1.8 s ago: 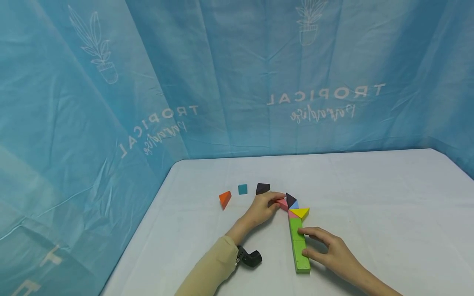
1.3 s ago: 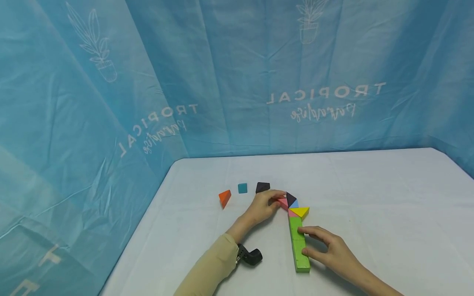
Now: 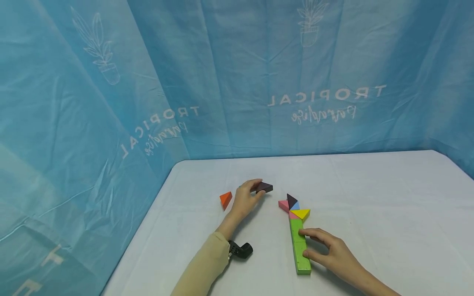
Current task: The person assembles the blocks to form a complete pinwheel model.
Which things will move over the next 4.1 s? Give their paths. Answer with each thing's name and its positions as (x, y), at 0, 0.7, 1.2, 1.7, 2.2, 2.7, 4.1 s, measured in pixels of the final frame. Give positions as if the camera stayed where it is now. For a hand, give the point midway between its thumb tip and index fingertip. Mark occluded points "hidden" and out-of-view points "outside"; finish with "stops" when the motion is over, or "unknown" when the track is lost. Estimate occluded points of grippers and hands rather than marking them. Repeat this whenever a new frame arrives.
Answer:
dark brown triangle block: (264, 187) (271, 204) (277, 208) stops
left hand: (258, 186) (267, 202) (272, 205) (274, 203) (250, 183) (241, 181) (233, 179)

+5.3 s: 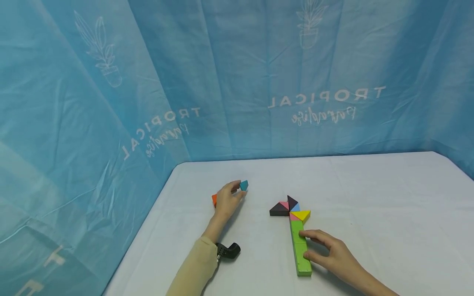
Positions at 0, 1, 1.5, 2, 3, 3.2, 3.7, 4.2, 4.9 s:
teal triangle block: (244, 186) (280, 219) (281, 222) (284, 219) (284, 214) stops
orange triangle block: (215, 200) (215, 200) (215, 200) (215, 200) (215, 200) (215, 200) (215, 200) (221, 198) (224, 195)
left hand: (239, 186) (274, 220) (274, 223) (277, 222) (278, 216) (270, 206) (222, 192) (215, 197) (220, 196)

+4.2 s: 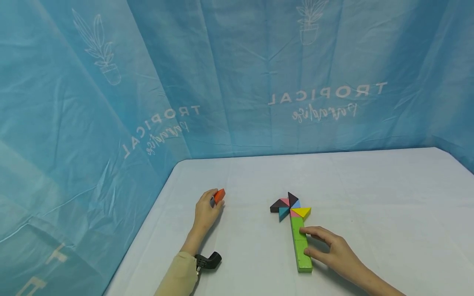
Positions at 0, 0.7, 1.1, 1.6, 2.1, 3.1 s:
orange triangle block: (219, 196) (222, 193) (253, 196) (284, 222) (282, 229) hidden
left hand: (216, 195) (220, 194) (249, 199) (281, 224) (278, 231) unknown

